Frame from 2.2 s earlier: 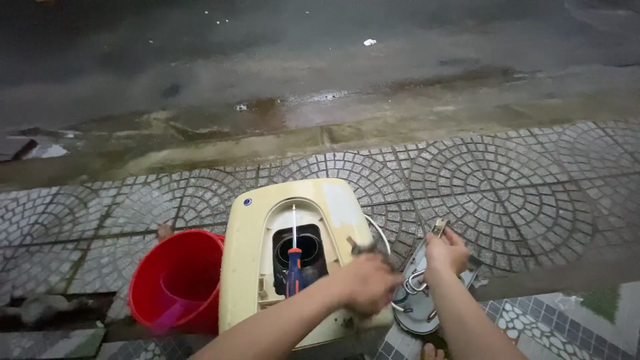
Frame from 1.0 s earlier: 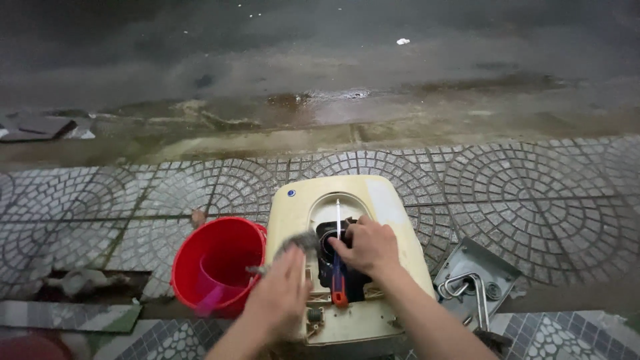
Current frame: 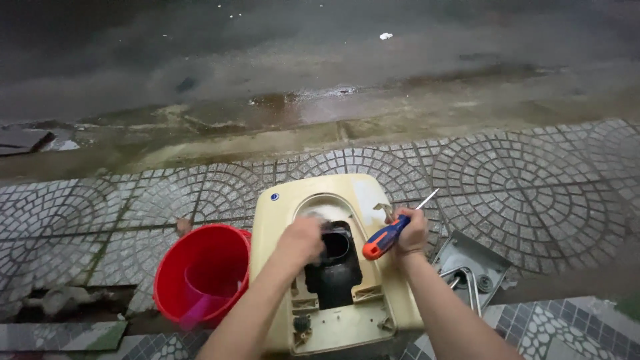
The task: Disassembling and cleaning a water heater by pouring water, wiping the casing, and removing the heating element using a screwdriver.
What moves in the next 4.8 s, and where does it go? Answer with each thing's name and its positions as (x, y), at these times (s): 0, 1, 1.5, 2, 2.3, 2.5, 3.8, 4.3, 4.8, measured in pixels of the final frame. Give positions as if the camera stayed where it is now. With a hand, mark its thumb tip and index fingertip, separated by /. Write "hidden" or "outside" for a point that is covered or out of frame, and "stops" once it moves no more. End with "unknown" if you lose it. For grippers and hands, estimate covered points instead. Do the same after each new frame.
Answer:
gray scouring cloth: (316, 222) (323, 237) (319, 238) (314, 238) (311, 238) (310, 239) (308, 267) (327, 239) (326, 242)
left hand: (318, 239)/(317, 233) (352, 267)/(341, 269) (322, 258)/(320, 261) (345, 235)/(341, 246) (353, 226)/(333, 229) (353, 225)/(341, 228) (343, 275)/(320, 253) (346, 263)/(336, 239) (349, 262)/(344, 262)
right hand: (405, 205)/(391, 220) (390, 208)/(377, 222) (400, 207)/(388, 219) (393, 209)/(379, 219) (397, 210)/(381, 218) (397, 207)/(385, 219) (395, 209)/(397, 211) (391, 207)/(391, 213) (405, 204)/(398, 214)

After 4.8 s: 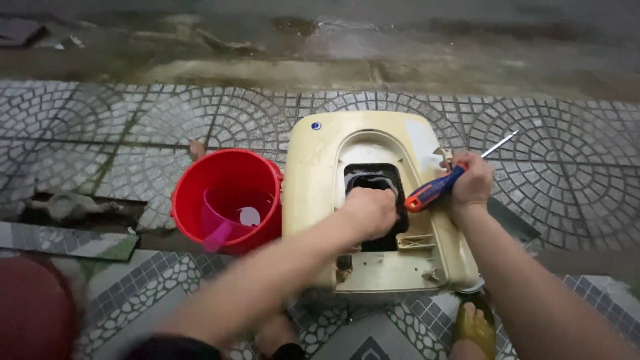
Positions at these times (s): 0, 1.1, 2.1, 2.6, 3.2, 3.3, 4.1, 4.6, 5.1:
gray scouring cloth: (368, 185) hidden (381, 151) (379, 141) (324, 151) (326, 151) (316, 185) (387, 121) (459, 237)
blue and orange screwdriver: (450, 178) (442, 177) (438, 182) (440, 180) (446, 178) (445, 178) (445, 177) (483, 188) (475, 171)
small metal bracket: (444, 158) (440, 155) (430, 157) (435, 156) (442, 155) (440, 157) (438, 156) (472, 164) (467, 147)
left hand: (393, 210)/(384, 209) (447, 207)/(393, 200) (394, 140)/(390, 122) (392, 121)/(388, 113) (356, 166)/(346, 142) (354, 164)/(345, 141) (335, 195)/(322, 167) (391, 126)/(382, 120) (463, 309)/(495, 285)
right hand: (459, 157)/(447, 167) (461, 160)/(450, 167) (436, 159)/(439, 164) (461, 157)/(445, 168) (460, 152)/(443, 166) (458, 154)/(445, 165) (463, 153)/(447, 164) (495, 162)/(482, 170) (484, 144)/(482, 151)

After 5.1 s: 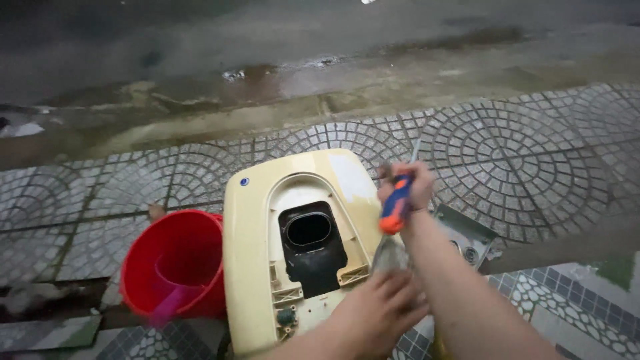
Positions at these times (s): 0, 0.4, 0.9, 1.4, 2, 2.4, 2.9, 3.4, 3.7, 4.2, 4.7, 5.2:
gray scouring cloth: (390, 262) (333, 306) (335, 311) (240, 253) (338, 165) (389, 278) (256, 225) (337, 145) (341, 152) (326, 164) (328, 152) (351, 166)
blue and orange screwdriver: (401, 192) (367, 209) (366, 208) (374, 203) (407, 189) (378, 187) (309, 228) (331, 232) stops
small metal bracket: (386, 172) (359, 184) (358, 182) (362, 179) (397, 166) hidden hidden hidden hidden (345, 166) (452, 174) (451, 266)
left hand: (403, 336)/(429, 304) (339, 332)/(361, 319) (368, 331)/(359, 300) (250, 303)/(277, 264) (340, 172)/(338, 166) (384, 333)/(401, 323) (238, 206)/(245, 182) (335, 132)/(324, 129) (345, 144)/(335, 140) (324, 146)/(332, 155) (317, 141)/(319, 163) (344, 141)/(358, 150)
right hand: (400, 167)/(400, 173) (370, 181)/(366, 192) (373, 180)/(364, 187) (376, 188)/(372, 184) (418, 166)/(406, 178) (370, 164)/(369, 164) (273, 195)/(300, 194) (317, 158)/(325, 159) (370, 135)/(352, 152) (373, 132)/(346, 156) (486, 156)/(463, 168) (448, 241)/(449, 245)

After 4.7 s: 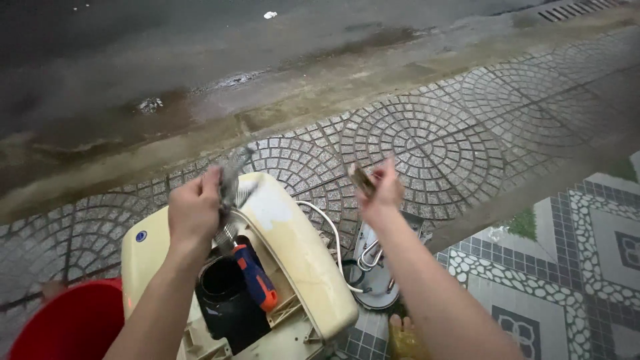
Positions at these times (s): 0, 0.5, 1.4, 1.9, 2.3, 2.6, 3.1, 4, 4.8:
gray scouring cloth: (230, 185) (253, 198) (289, 192) (303, 215) (315, 235) hidden hidden (167, 187) (196, 183)
small metal bracket: (362, 181) (389, 264) (376, 254) stops
looped metal heating element: (371, 255) (371, 255) (377, 161) (260, 173) (254, 182) (257, 185) (260, 181) (202, 169) (200, 175)
left hand: (215, 175)/(225, 198) (239, 172)/(263, 177) (284, 184)/(282, 172) (233, 181)/(252, 172) (265, 192)/(259, 183) (267, 201)/(270, 186) (273, 201)/(278, 184) (253, 188)/(238, 179) (211, 180)/(217, 202)
right hand: (391, 156)/(374, 171) (382, 239)/(385, 243) (368, 177)/(364, 183) (260, 188)/(260, 192) (286, 186)/(270, 193) (329, 225)/(333, 232) (337, 231)/(346, 239) (216, 187)/(221, 186) (219, 219)/(226, 213)

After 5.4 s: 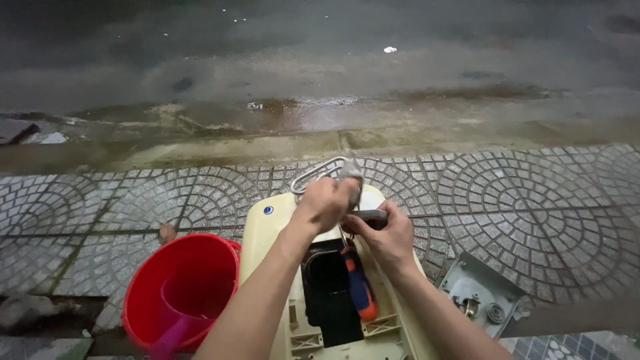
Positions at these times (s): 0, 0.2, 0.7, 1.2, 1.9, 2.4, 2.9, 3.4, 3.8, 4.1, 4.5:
gray scouring cloth: (349, 178) (341, 164) (354, 188) (364, 192) (324, 179) (334, 179) (324, 177) (314, 176) (335, 180) (349, 183) (315, 149)
looped metal heating element: (347, 185) (349, 192) (340, 187) (346, 200) (355, 194) (359, 194) (358, 193) (357, 193) (369, 192) stops
left hand: (363, 184)/(351, 206) (344, 188)/(332, 164) (347, 204)/(338, 196) (355, 176)/(350, 181) (316, 176)/(317, 179) (343, 170)/(336, 176) (332, 193)/(332, 205) (318, 195)/(317, 197) (345, 178)/(347, 181) (351, 181)/(362, 178) (303, 149)/(297, 131)
right hand: (342, 220)/(368, 222) (342, 224)/(370, 226) (340, 230)/(362, 229) (332, 235)/(362, 239) (332, 233)/(362, 239) (335, 230)/(360, 240) (334, 235)/(360, 241) (331, 235)/(361, 241) (337, 232)/(366, 238) stops

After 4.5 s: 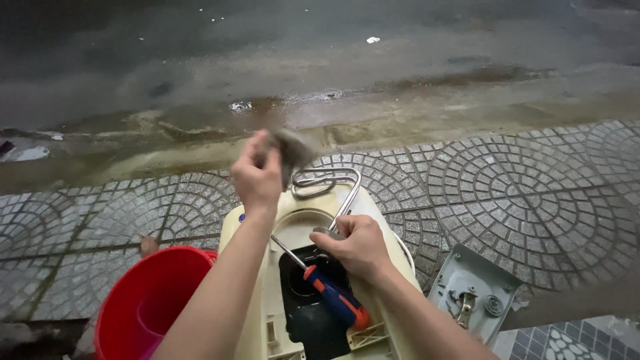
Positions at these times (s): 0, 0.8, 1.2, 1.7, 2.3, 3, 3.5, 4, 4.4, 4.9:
gray scouring cloth: (286, 152) (291, 196) (311, 183) (335, 200) (310, 185) (336, 215) (283, 184) (277, 179) (272, 176) hidden
looped metal heating element: (346, 195) (334, 201) (334, 201) (342, 199) (340, 199) (347, 197) (340, 197) (344, 196) (342, 197) (337, 182)
left hand: (274, 153)/(268, 134) (281, 170)/(278, 182) (293, 175)/(294, 190) (331, 179)/(334, 187) (303, 187)/(307, 185) (319, 229)/(339, 227) (320, 197)/(321, 196) (347, 168)/(345, 173) (298, 184)/(292, 192) (292, 187)/(291, 199)
right hand: (313, 238)/(351, 244) (312, 249)/(349, 252) (311, 250)/(350, 248) (314, 246)/(348, 248) (311, 247)/(349, 249) (315, 241)/(351, 247) (313, 248)/(348, 251) (312, 245)/(347, 251) (309, 244)/(348, 249) (320, 212)/(345, 220)

